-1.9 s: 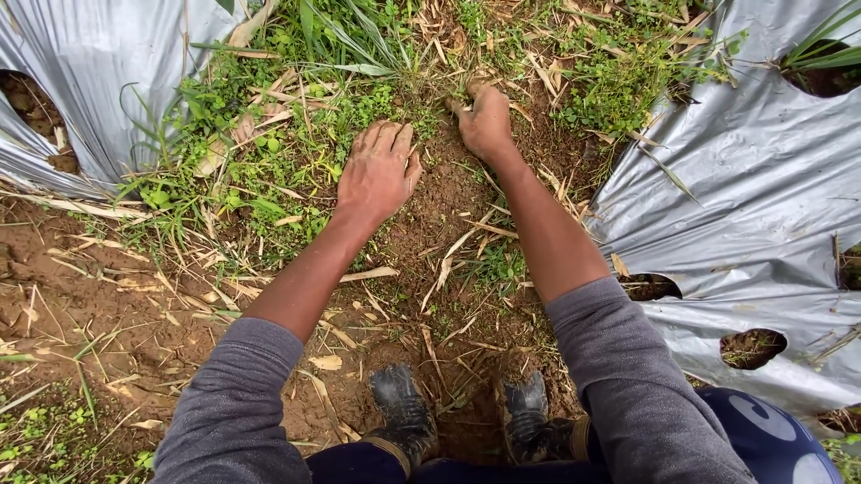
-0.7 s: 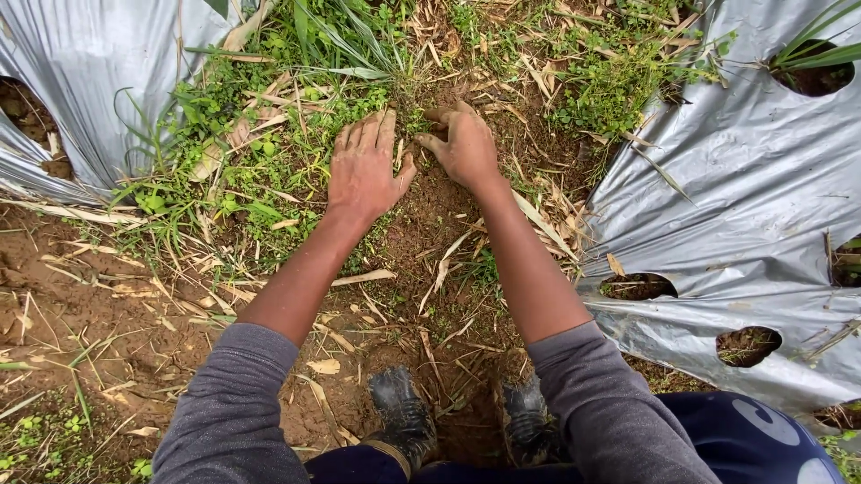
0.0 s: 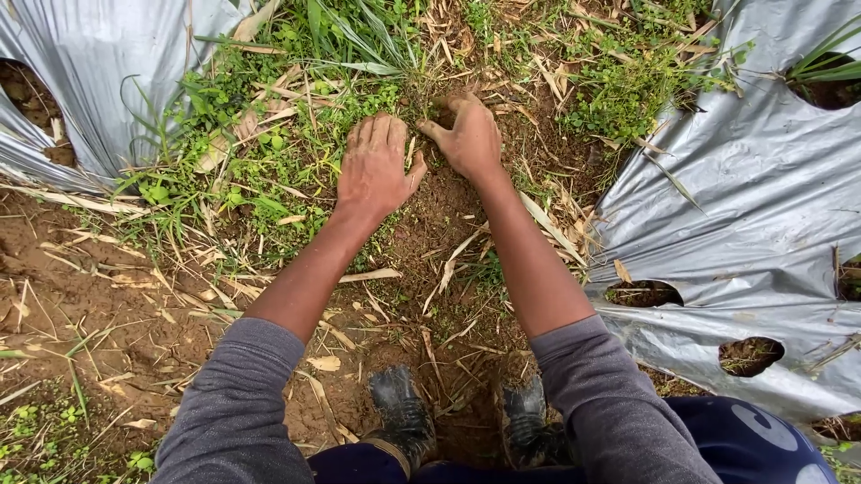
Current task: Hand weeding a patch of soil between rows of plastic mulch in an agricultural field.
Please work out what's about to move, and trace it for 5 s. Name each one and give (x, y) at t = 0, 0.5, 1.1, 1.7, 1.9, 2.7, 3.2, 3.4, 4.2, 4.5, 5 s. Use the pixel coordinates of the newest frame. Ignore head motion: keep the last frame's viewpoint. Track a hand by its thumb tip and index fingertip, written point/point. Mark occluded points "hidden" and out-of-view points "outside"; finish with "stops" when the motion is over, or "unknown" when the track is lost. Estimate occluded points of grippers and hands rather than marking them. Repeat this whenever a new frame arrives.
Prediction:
gray-green grass tuft: (377, 48) (377, 48) (377, 48) (377, 48) (377, 48) (389, 44) (388, 47) (392, 46) (495, 52) (539, 201) (551, 214)
right hand: (419, 127)/(434, 111) (468, 94)/(476, 84) (428, 109)/(424, 85) (407, 91)/(433, 72) (444, 77)/(465, 71) (426, 70)/(448, 63) (420, 81)/(429, 64) (447, 60)/(467, 64) (529, 72)/(527, 63) (589, 236)/(578, 224) (580, 231)/(578, 236)

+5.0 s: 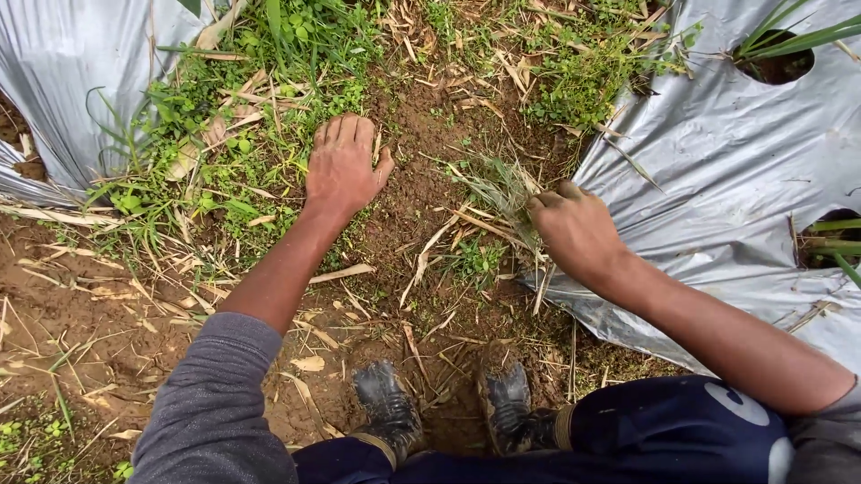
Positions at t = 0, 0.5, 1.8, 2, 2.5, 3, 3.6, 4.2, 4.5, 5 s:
left hand: (384, 150)/(368, 137) (386, 150)/(369, 135) (385, 152)/(370, 139) (386, 152)/(371, 139) (389, 151)/(372, 139) (381, 147)/(372, 140) (331, 117)/(325, 101) (342, 126)/(331, 106) (339, 133)/(330, 109) (301, 138)/(323, 103)
right hand: (540, 213)/(540, 218) (489, 163)/(492, 149) (458, 159)/(455, 156) (466, 159)/(463, 157) (480, 147)/(478, 137) (526, 162)/(520, 165) (385, 183)/(385, 179) (379, 187)/(387, 178) (394, 185)/(401, 193) (379, 188)/(402, 211)

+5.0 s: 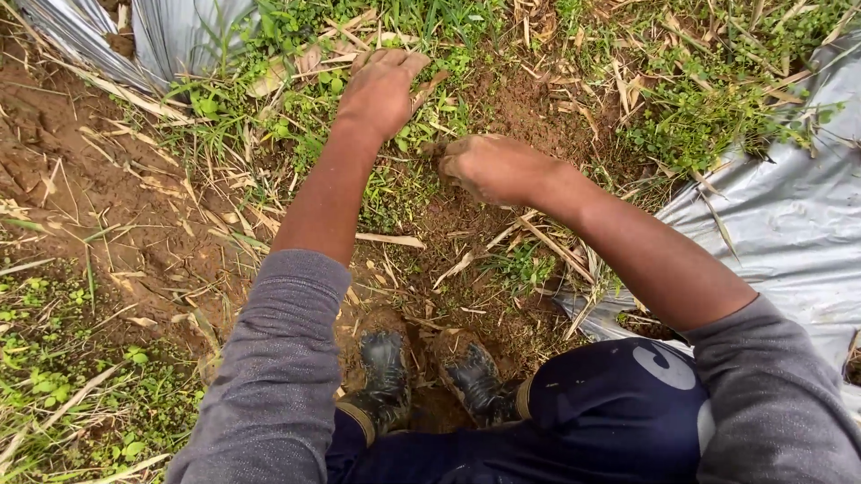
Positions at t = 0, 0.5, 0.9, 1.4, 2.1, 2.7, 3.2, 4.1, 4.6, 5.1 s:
long tan dry leaf strip: (390, 239) (390, 239) (390, 239) (390, 239) (407, 244) (404, 263) (415, 273) (385, 251) stops
left hand: (396, 95)/(428, 65) (401, 94)/(431, 60) (415, 229)/(424, 188) (402, 218)/(405, 213) (415, 228)/(420, 224) (403, 238)/(416, 228) (437, 257)/(440, 249) (413, 141)/(406, 134) stops
right hand: (463, 175)/(480, 205) (453, 187)/(443, 206) (468, 210)/(488, 217) (437, 207)/(435, 210) (479, 161)/(473, 158) (479, 162)/(473, 159) (478, 150)/(472, 137) (471, 146)/(466, 139) (474, 120)/(468, 108) (493, 122)/(486, 101)

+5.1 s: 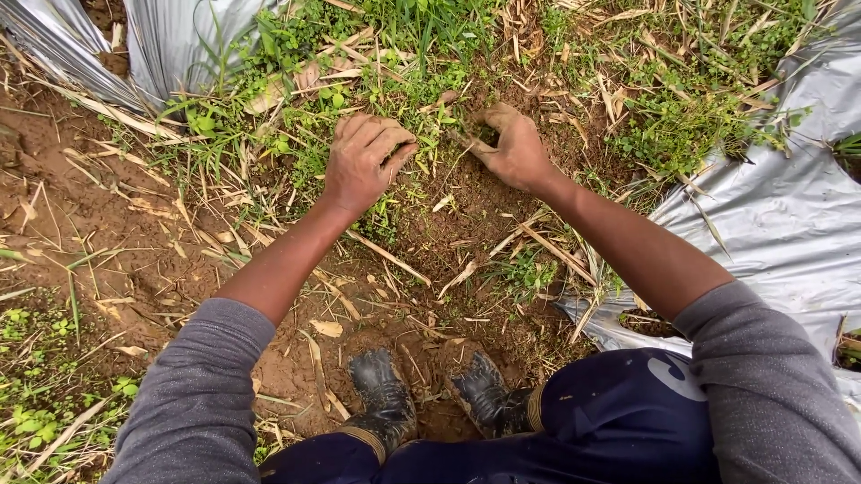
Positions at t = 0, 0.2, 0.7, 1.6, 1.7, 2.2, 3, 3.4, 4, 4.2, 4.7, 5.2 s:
left hand: (415, 146)/(408, 140) (414, 145)/(406, 141) (416, 145)/(409, 140) (413, 145)/(405, 141) (413, 145)/(406, 141) (415, 145)/(407, 140) (413, 144)/(406, 138) (413, 145)/(408, 139) (414, 143)/(408, 138) (408, 139)/(404, 134) (406, 139)/(404, 133) (399, 141)/(391, 131)
right hand: (490, 127)/(482, 108) (479, 140)/(467, 131) (486, 115)/(474, 100) (470, 134)/(459, 113) (479, 115)/(473, 108) (471, 138)/(464, 127) (462, 151)/(457, 126) (448, 130)/(446, 105) (482, 113)/(478, 102) (441, 133)/(438, 127) (486, 117)/(491, 104) (440, 130)/(440, 103)

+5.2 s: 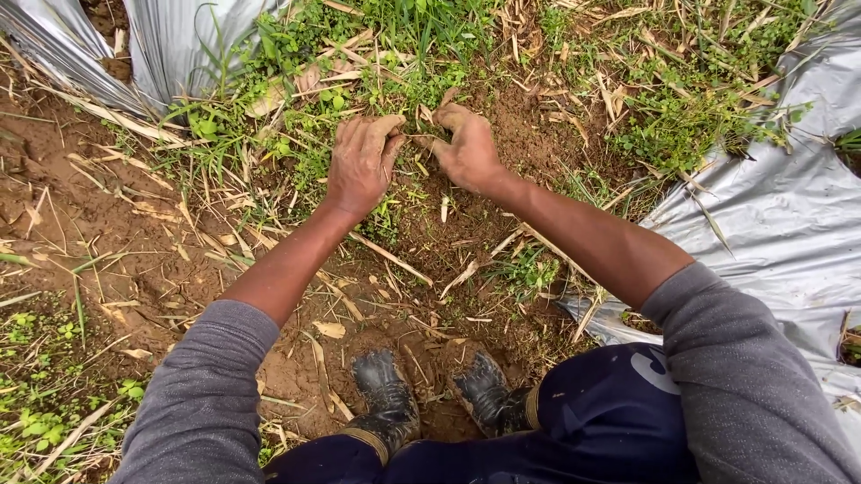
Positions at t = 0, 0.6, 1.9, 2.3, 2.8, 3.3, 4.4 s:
left hand: (397, 144)/(389, 134) (426, 173)/(427, 142) (445, 175)/(452, 132) (408, 139)/(382, 88) (406, 137)/(380, 88) (404, 134)/(379, 85) (397, 125)/(354, 103)
right hand: (437, 132)/(437, 105) (556, 242)/(544, 228) (489, 80)/(490, 98) (452, 93)/(457, 85) (442, 95)/(441, 87) (466, 26)/(468, 27) (452, 78)/(450, 63)

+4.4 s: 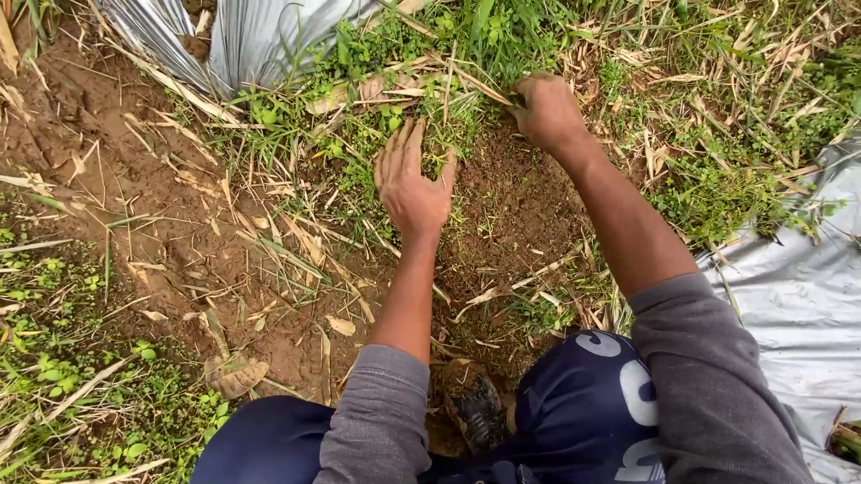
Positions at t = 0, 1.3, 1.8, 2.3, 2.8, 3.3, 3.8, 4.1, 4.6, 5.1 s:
bunch of leafy green weeds and dry leaves: (495, 34) (495, 34) (495, 34) (495, 34) (495, 34) (516, 35) (481, 39) (498, 26) (414, 61) (485, 63)
right hand: (511, 113)/(512, 99) (531, 88)/(536, 69) (521, 104)/(527, 87) (495, 120)/(492, 106) (493, 116)/(474, 91) (515, 63)/(548, 57) (462, 112)/(456, 91) (498, 52)/(513, 30) (418, 121)/(421, 113) (519, 96)/(524, 93)

